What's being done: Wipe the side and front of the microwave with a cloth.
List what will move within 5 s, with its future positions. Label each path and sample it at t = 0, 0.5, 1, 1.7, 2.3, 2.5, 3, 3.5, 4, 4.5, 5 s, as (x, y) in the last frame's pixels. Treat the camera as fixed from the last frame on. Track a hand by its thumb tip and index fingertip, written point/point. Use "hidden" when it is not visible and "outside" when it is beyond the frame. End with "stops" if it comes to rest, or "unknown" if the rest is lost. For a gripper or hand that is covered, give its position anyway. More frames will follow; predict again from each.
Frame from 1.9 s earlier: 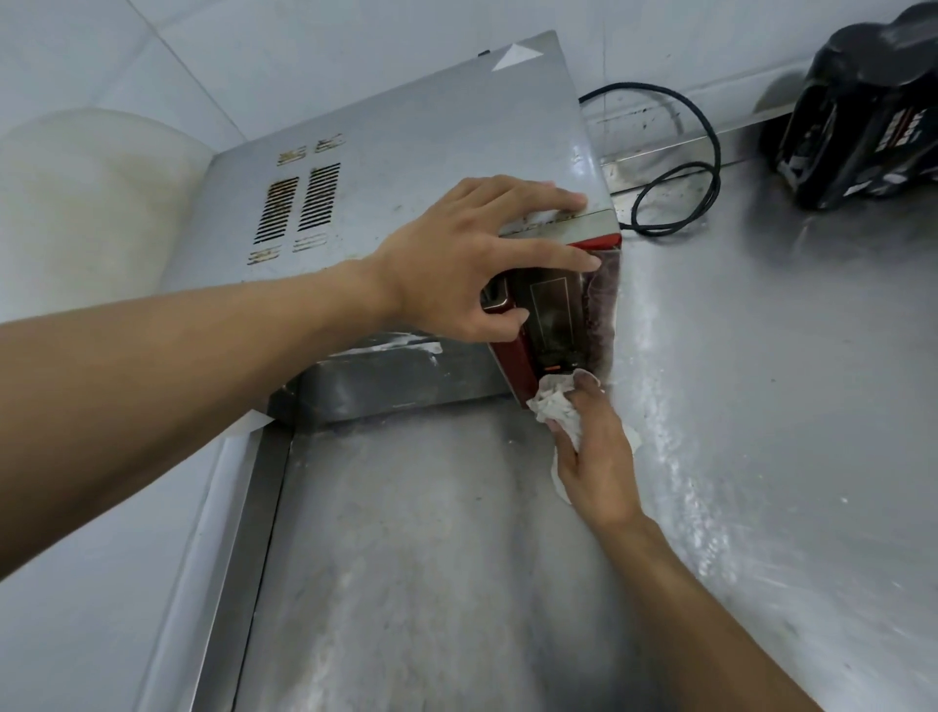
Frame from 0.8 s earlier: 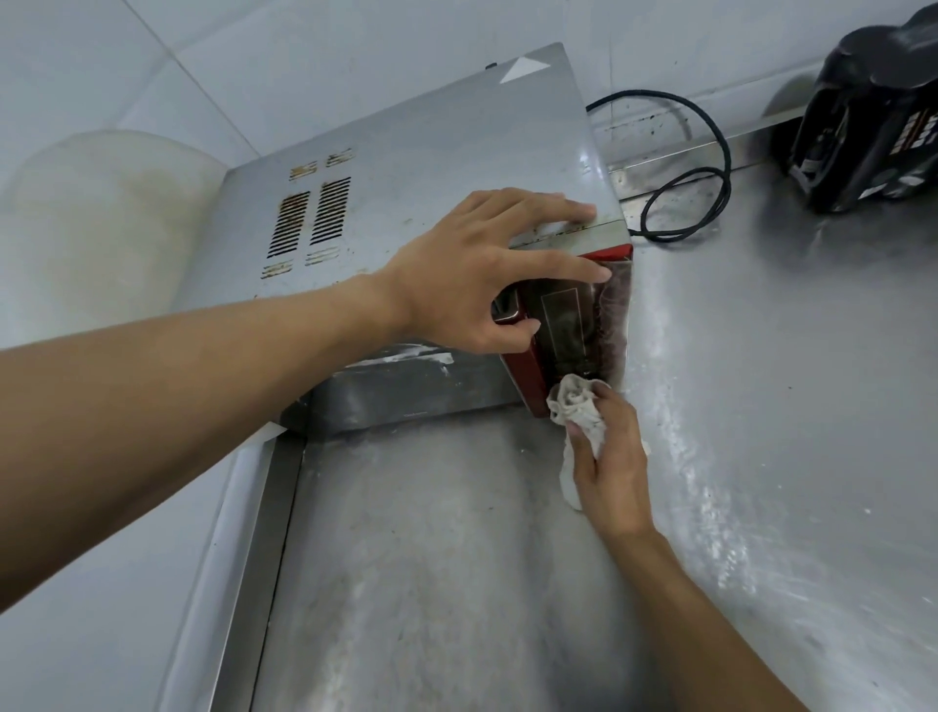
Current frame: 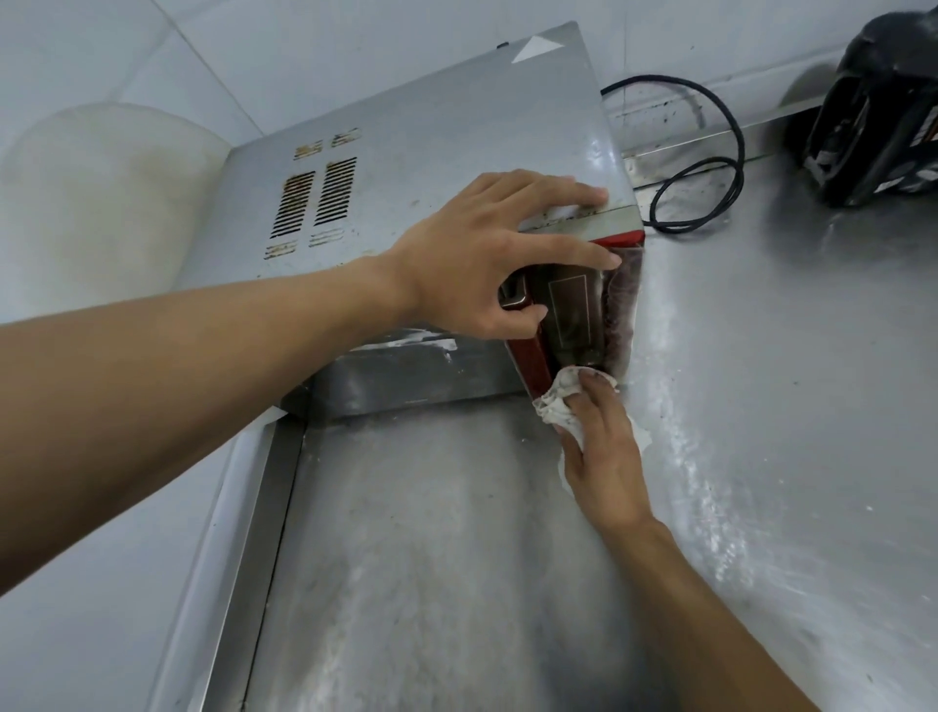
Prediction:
white cloth: (567, 407) (571, 395) (566, 406) (563, 434) (573, 424) (576, 389) (585, 393) (576, 412) (567, 416) (579, 405) (573, 419)
right hand: (566, 427)/(567, 394) (574, 426)/(569, 392) (595, 450)/(568, 404) (568, 449)/(566, 426) (586, 456)/(568, 420) (587, 407)/(576, 388) (597, 414)/(589, 391) (589, 438)/(577, 404) (584, 438)/(571, 401) (594, 428)/(580, 389) (588, 443)/(568, 410)

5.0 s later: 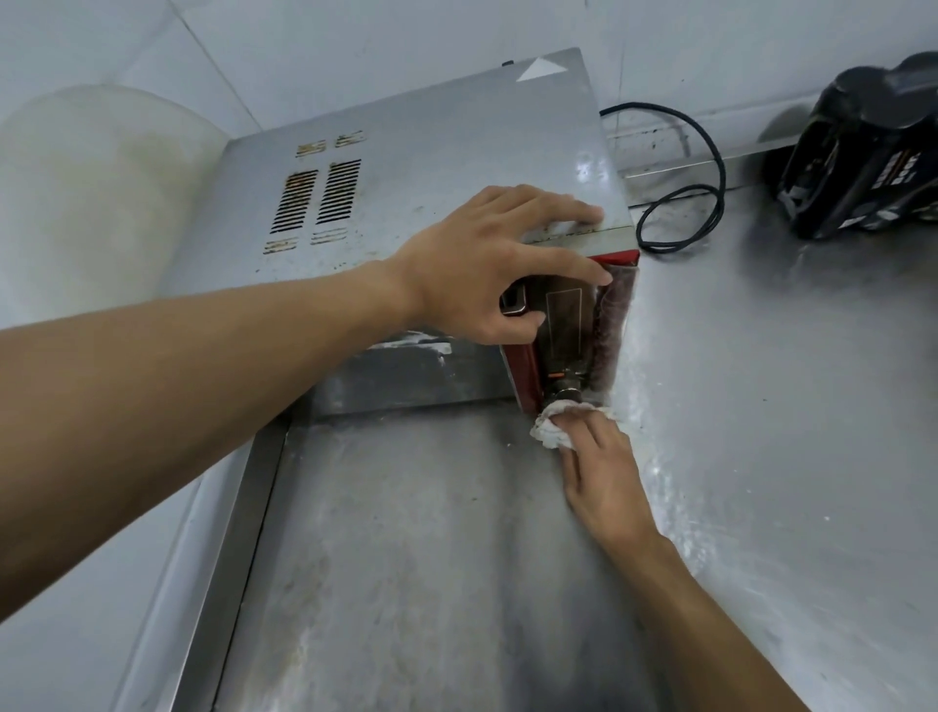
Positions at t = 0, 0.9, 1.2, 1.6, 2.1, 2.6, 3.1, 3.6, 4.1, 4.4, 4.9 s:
white cloth: (558, 426) (562, 402) (564, 434) (555, 415) (576, 395) (576, 396) (567, 425) (544, 371) (543, 352) (533, 378) (549, 330)
left hand: (539, 309)/(593, 272) (540, 309)/(592, 274) (540, 309)/(592, 273) (541, 309)/(593, 271) (539, 308)/(590, 272) (540, 308)/(592, 273) (540, 308)/(589, 272) (564, 272)/(600, 268) stops
right hand: (572, 450)/(554, 417) (571, 425)/(560, 391) (575, 455)/(562, 423) (571, 433)/(560, 402) (577, 410)/(567, 376) (575, 415)/(565, 382) (561, 468)/(543, 427) (547, 349)/(550, 314) (542, 330)/(549, 303) (534, 366)/(534, 332) (541, 327)/(532, 310)

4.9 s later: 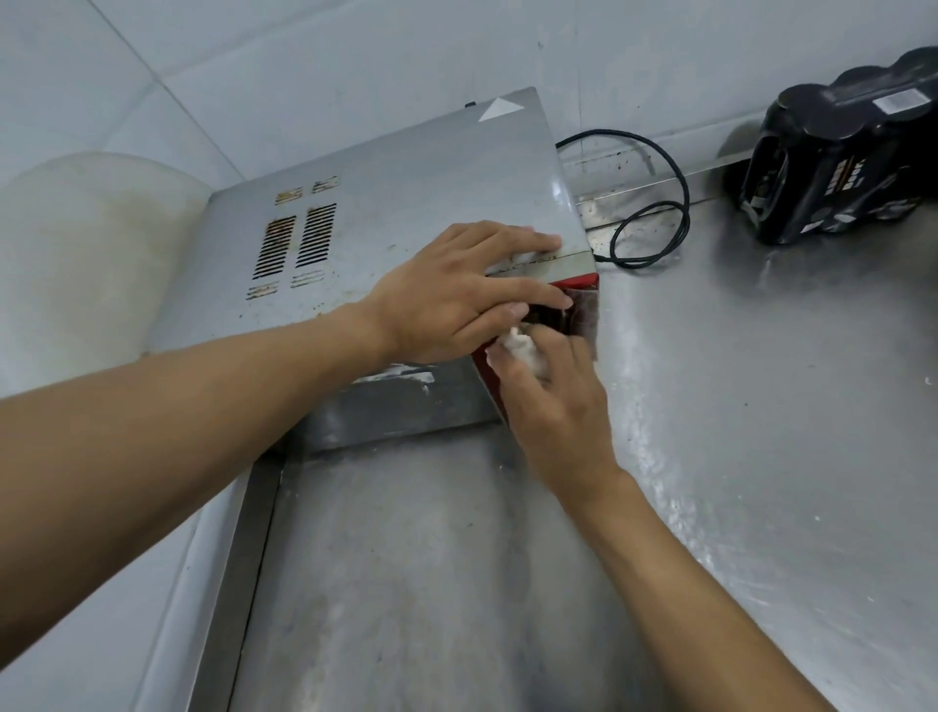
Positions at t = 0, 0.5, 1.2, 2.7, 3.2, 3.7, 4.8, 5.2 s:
white cloth: (522, 354) (518, 367) (534, 409) (523, 370) (534, 437) (519, 420) (546, 439) (520, 397)
right hand: (514, 351)/(504, 336) (505, 368)/(496, 356) (536, 401)/(528, 379) (511, 384)/(509, 365) (525, 473)/(507, 423) (522, 462)/(499, 405) (533, 494)/(516, 441) (509, 422)/(501, 367)

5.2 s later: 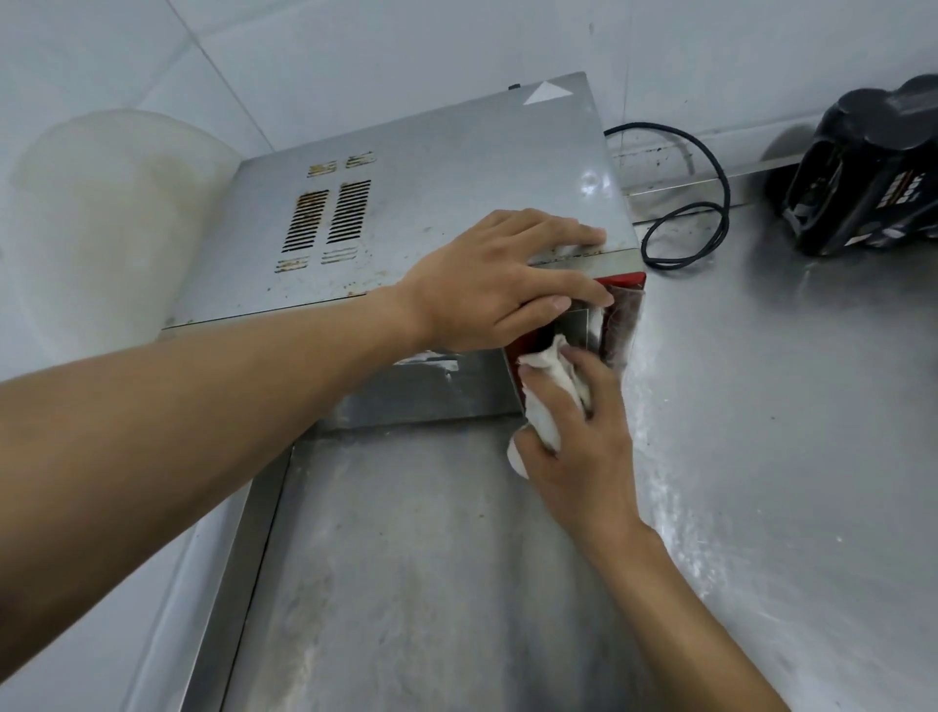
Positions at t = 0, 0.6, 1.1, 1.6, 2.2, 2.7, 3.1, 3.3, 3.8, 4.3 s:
white cloth: (550, 393) (544, 391) (554, 496) (472, 563) (523, 507) (529, 509) (540, 551) (537, 542) (483, 430) (488, 432)
left hand: (571, 292)/(601, 291) (571, 291)/(604, 290) (566, 298)/(596, 291) (462, 455)/(472, 433) (558, 567)/(524, 501) (536, 517)/(506, 468) (535, 597)/(547, 519) (544, 580)/(559, 505) (515, 455)/(482, 396) (513, 464)/(492, 414)
right hand: (535, 418)/(533, 361) (535, 426)/(526, 378) (544, 508)/(535, 456) (484, 528)/(538, 529) (469, 353)/(457, 305) (467, 339)/(444, 290) (470, 338)/(446, 284) (466, 338)/(445, 284) (464, 381)/(445, 286) (461, 329)/(441, 284)

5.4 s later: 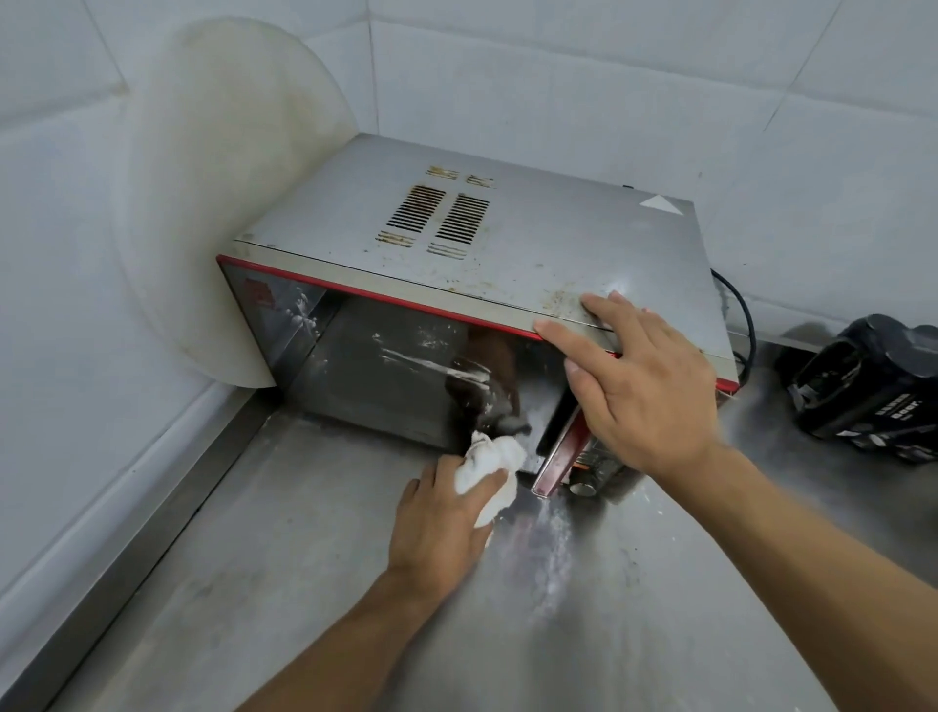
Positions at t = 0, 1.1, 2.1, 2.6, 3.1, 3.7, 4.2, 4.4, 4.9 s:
white cloth: (491, 473) (527, 423) (507, 474) (492, 426) (496, 407) (497, 373) (495, 370) (482, 421) (470, 406)
left hand: (491, 537)/(501, 475) (534, 461)/(545, 414) (504, 521)/(522, 478) (495, 470)/(505, 417) (512, 450)/(508, 388) (514, 402)/(505, 350) (511, 403)/(502, 347) (499, 460)/(492, 402) (480, 445)/(479, 392)

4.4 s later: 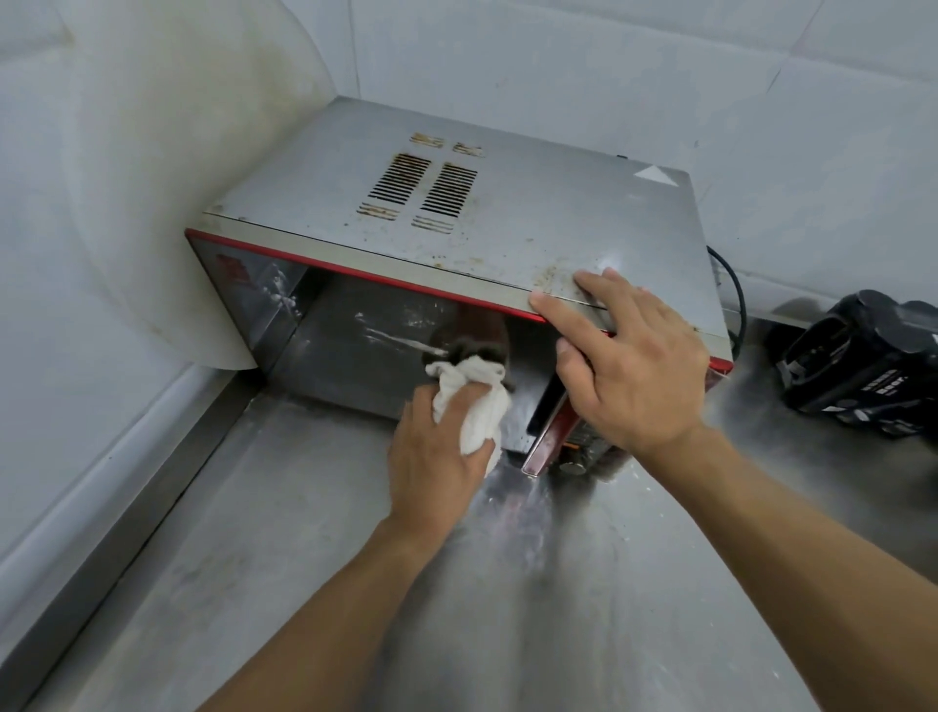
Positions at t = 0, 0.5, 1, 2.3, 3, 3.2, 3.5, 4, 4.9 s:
white cloth: (472, 402) (459, 387) (431, 375) (463, 482) (455, 513) (469, 530) (481, 506) (432, 387) (410, 361)
left hand: (489, 442)/(481, 383) (470, 426)/(468, 373) (448, 407)/(438, 350) (482, 502)/(479, 456) (509, 502)/(506, 466) (518, 542)/(543, 499) (487, 535)/(501, 474) (442, 419)/(440, 360) (428, 381)/(416, 328)

